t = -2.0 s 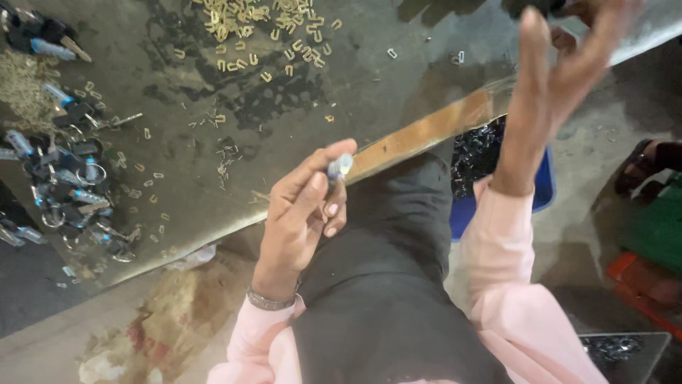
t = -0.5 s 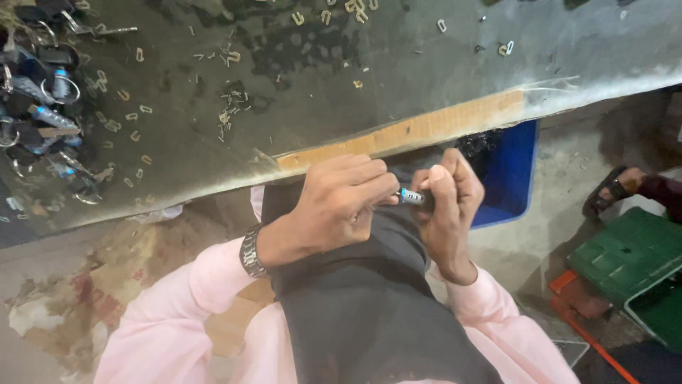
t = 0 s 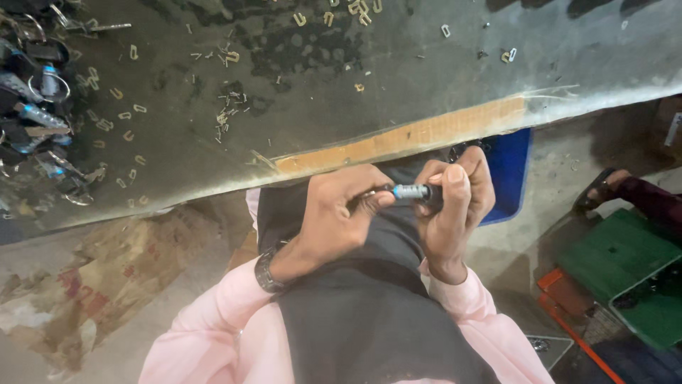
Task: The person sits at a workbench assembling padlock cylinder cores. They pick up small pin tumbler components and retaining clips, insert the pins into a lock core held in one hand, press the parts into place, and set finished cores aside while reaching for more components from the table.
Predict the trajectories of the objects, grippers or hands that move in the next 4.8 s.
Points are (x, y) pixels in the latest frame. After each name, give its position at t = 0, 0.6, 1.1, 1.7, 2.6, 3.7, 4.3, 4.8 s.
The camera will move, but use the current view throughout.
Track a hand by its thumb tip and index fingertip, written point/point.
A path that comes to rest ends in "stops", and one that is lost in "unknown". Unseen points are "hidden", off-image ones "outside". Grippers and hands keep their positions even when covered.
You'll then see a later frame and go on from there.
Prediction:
silver lock core with keys: (409, 192) (487, 199) hidden hidden hidden hidden hidden hidden
black cylindrical lock housing: (435, 195) (509, 206) hidden hidden hidden hidden hidden hidden
silver lock core with keys: hidden hidden (102, 29) (462, 172) (402, 174) (386, 181) (390, 200) (364, 167)
left hand: (391, 198)/(389, 193) (356, 200)/(362, 169) (129, 35)/(113, 21) (373, 116)/(335, 19) (373, 176)/(377, 161) (377, 177)/(374, 170) (392, 202)/(394, 180) (373, 179)/(375, 160)
right hand: (457, 168)/(446, 183) (495, 194)/(502, 188) (411, 182)/(369, 172) (444, 181)/(446, 153) (396, 188)/(392, 168) (382, 197)/(389, 183) (409, 208)/(419, 183) outside

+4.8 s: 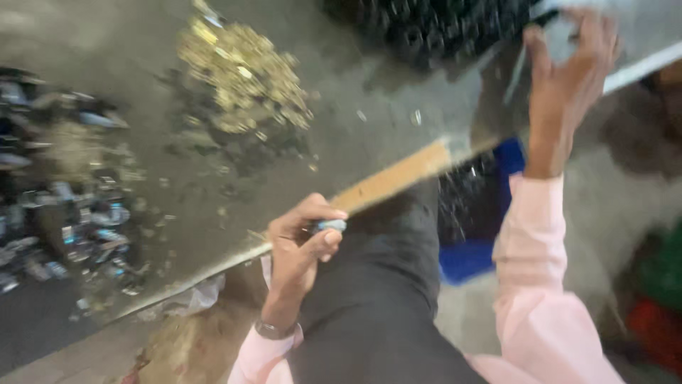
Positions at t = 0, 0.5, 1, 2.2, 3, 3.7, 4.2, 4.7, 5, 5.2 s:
silver lock core with keys: (330, 225) (345, 194) (278, 232) (244, 234) hidden hidden hidden hidden hidden hidden
black cylindrical lock housing: (543, 19) (548, 62) (328, 195) (293, 219) hidden hidden hidden hidden hidden hidden
silver lock core with keys: hidden hidden hidden hidden hidden hidden (303, 196) (376, 184) (347, 188) (351, 202)
left hand: (338, 233)/(340, 218) (337, 202)/(357, 183) (274, 245)/(290, 237) (233, 247)/(254, 242) (358, 262)/(362, 243) (125, 201)/(107, 191) (292, 239)/(284, 218) (334, 203)/(286, 156) (315, 242)/(316, 221) (310, 239)/(308, 229)
right hand: (531, 48)/(569, 27) (539, 67)/(565, 61) (344, 184)/(332, 173) (290, 200)/(298, 198) (369, 209)/(378, 218) (421, 198)/(419, 185) (313, 189)/(282, 210) (378, 185)/(354, 185) (354, 198)/(338, 176) (346, 216)/(350, 196)

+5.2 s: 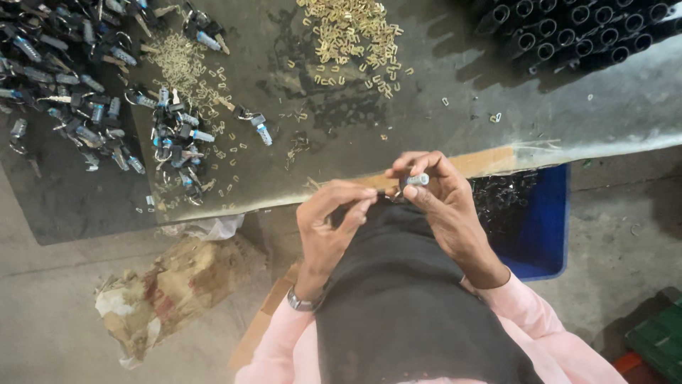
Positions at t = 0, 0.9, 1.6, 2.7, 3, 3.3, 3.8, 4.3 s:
silver lock core with keys: (416, 180) (406, 185) (406, 193) (412, 201) (384, 192) (392, 172) (376, 187) (413, 198)
black cylindrical lock housing: hidden hidden hidden hidden hidden hidden (482, 156) (436, 190)
left hand: (365, 203)/(368, 194) (394, 189)/(391, 183) (396, 198)/(396, 191) (407, 206)/(411, 196) (384, 192)/(390, 189) (387, 180)/(402, 164) (367, 198)/(378, 200) (398, 203)/(402, 199)
right hand: (407, 191)/(415, 175) (415, 196)/(412, 188) (409, 204)/(416, 197) (472, 180)/(479, 169) (605, 71)/(633, 50) (587, 78)/(614, 67) (502, 172)/(480, 146) (455, 175)/(453, 175)

